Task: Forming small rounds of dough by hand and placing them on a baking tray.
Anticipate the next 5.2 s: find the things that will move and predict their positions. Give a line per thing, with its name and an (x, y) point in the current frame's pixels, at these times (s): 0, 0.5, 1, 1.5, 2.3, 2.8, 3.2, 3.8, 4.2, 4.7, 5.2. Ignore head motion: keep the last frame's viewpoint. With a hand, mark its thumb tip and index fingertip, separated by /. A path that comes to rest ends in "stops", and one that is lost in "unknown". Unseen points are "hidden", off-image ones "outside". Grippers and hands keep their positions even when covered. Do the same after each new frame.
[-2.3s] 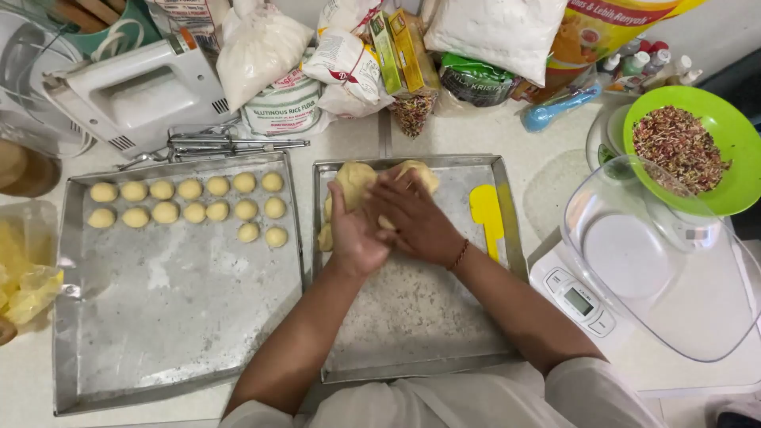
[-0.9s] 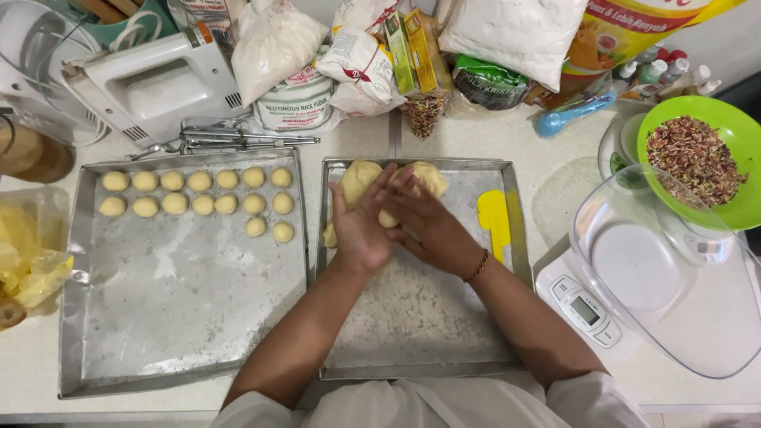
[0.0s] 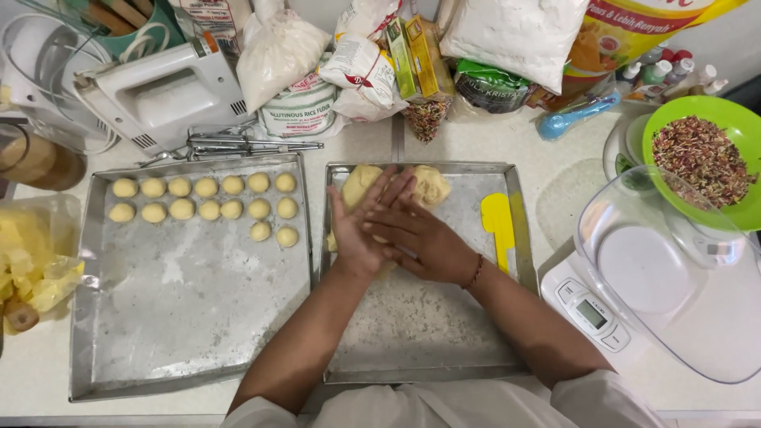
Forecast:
small dough ball: hidden hidden hidden hidden (405, 224) (408, 221) (397, 225) (398, 223) (387, 233) (389, 230) (391, 227)
left hand: (324, 188)/(395, 166) (332, 185)/(400, 167) (336, 188)/(401, 170) (346, 180)/(410, 175) (364, 188)/(412, 192) (359, 177)/(416, 183) (339, 183)/(403, 177) (354, 187)/(401, 191) (330, 187)/(391, 171) (333, 183)/(399, 170) (340, 188)/(406, 175)
right hand: (378, 251)/(362, 225) (369, 264)/(353, 238) (371, 267)/(353, 246) (380, 247)/(360, 222) (389, 234)/(387, 191) (388, 228)/(390, 180) (385, 238)/(378, 198) (386, 231)/(382, 194) (379, 243)/(363, 211) (378, 245)/(367, 209) (384, 251)/(376, 203)

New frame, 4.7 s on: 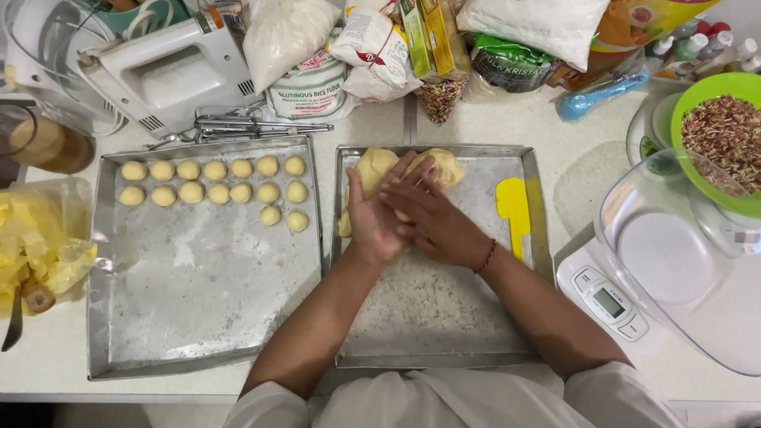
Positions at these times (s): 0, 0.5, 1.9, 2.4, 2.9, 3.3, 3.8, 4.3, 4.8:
small dough ball: (402, 215) (404, 212) (403, 211) (397, 209) (400, 211) (424, 191) (380, 169) (228, 201) (242, 215)
small piece of dough: hidden hidden hidden hidden hidden hidden (392, 253) (365, 259) (365, 259)
left hand: (344, 167)/(412, 153) (351, 172)/(420, 158) (381, 165)/(419, 159) (365, 166)/(412, 158) (367, 168)/(415, 161) (394, 167)/(419, 163) (369, 164)/(382, 156) (239, 203)/(223, 181) (251, 225)/(229, 196)
right hand: (391, 231)/(379, 194) (397, 237)/(390, 188) (401, 221)/(399, 194) (401, 239)/(392, 191) (400, 231)/(392, 189) (422, 205)/(423, 176) (418, 209)/(413, 211) (376, 270)/(362, 243) (377, 270)/(363, 243)

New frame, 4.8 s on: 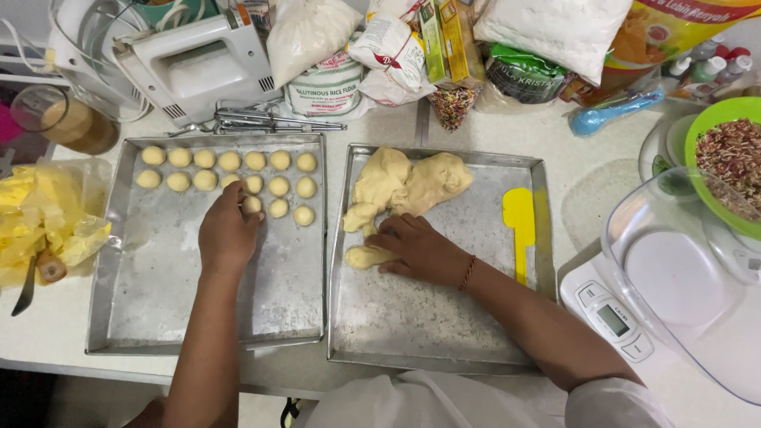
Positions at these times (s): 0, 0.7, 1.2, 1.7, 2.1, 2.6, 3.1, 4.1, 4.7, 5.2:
small piece of dough: (367, 257) (384, 255) (407, 238) (411, 245) (465, 232) (678, 261) (653, 268) (426, 209) (430, 218) (436, 208)
left hand: (260, 215)/(241, 185) (371, 242)/(385, 222) (398, 246)/(394, 228) (399, 235)/(398, 238) (395, 240)/(399, 246) (394, 245)/(400, 241) (396, 252)/(401, 239) (412, 185)/(434, 196) (423, 197)/(424, 185) (432, 203)/(441, 191)
right hand: (379, 268)/(367, 241) (397, 262)/(383, 232) (404, 247)/(399, 231) (414, 253)/(416, 248) (481, 242)/(487, 223) (690, 262)/(704, 252) (654, 269)/(684, 237) (434, 215)/(423, 190) (426, 232)/(431, 205) (445, 207)/(435, 187)

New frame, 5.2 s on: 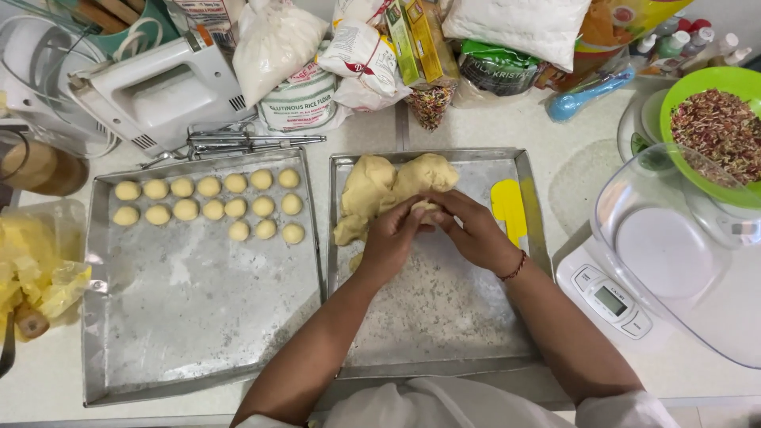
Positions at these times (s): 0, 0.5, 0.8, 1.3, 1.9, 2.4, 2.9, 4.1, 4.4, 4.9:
small piece of dough: (426, 212) (420, 214) (425, 205) (426, 206) (416, 221) (423, 211) (413, 220) (423, 219) (438, 206) (447, 194)
left hand: (422, 208)/(429, 194) (422, 209)/(428, 211) (409, 199)/(433, 197) (417, 201)/(434, 203) (425, 215)/(421, 189) (412, 198)/(432, 197) (423, 216)/(408, 188) (423, 203)/(431, 194) (409, 195)/(434, 200) (403, 192)/(429, 194)
right hand: (434, 210)/(422, 191) (437, 214)/(430, 202) (425, 222)/(431, 183) (428, 219)/(438, 183) (412, 241)/(425, 197) (417, 226)/(430, 193) (411, 242)/(422, 192) (423, 224)/(425, 212) (445, 200)/(438, 190) (454, 190)/(448, 180)

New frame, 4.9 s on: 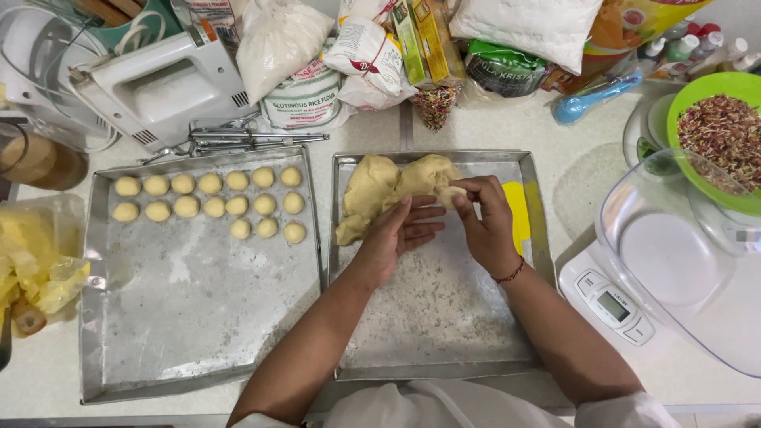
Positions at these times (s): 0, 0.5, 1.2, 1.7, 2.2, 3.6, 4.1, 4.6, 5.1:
small piece of dough: (452, 197) (440, 206) (425, 222) (434, 225) (419, 227) (435, 219) (420, 220) (426, 215) (417, 216)
left hand: (407, 194)/(434, 196) (397, 188)/(421, 186) (422, 208)/(434, 204) (429, 208)/(442, 206) (426, 221)/(422, 200) (429, 210)/(441, 203) (428, 223)/(421, 189) (423, 205)/(436, 203) (429, 221)/(422, 196)
right hand: (459, 193)/(454, 183) (442, 204)/(439, 193) (426, 226)/(432, 219) (441, 216)/(432, 207) (418, 239)/(430, 204) (446, 208)/(431, 200) (420, 233)/(438, 198) (437, 217)/(425, 197) (423, 231)/(425, 202)

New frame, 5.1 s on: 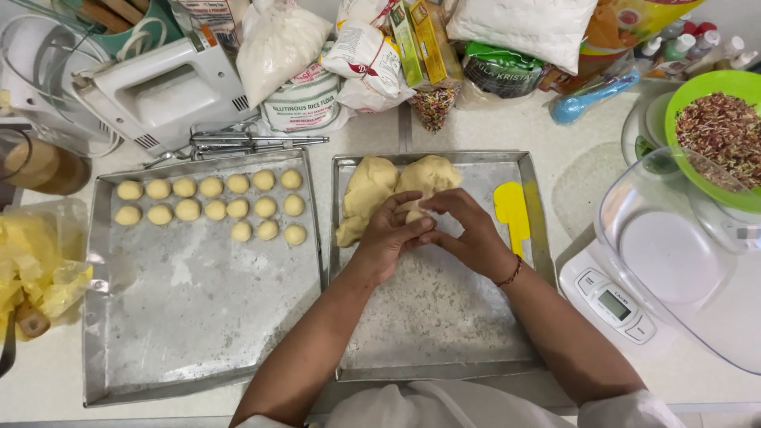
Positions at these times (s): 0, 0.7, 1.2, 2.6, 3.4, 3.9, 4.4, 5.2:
small piece of dough: (415, 216) (418, 220) (417, 221) (399, 199) (416, 209) (412, 230) hidden hidden
left hand: (427, 221)/(420, 197) (400, 193)/(412, 193) (436, 223)/(435, 209) (397, 202)/(394, 169) (408, 206)/(400, 174) (371, 185)/(415, 182) (327, 190)/(393, 169) (336, 191)/(410, 171)
right hand: (422, 231)/(423, 203) (432, 224)/(425, 211) (433, 229)/(423, 215) (387, 271)/(398, 262) (424, 224)/(433, 183) (425, 227)/(408, 208) (394, 321)/(364, 285) (388, 297)/(369, 265)

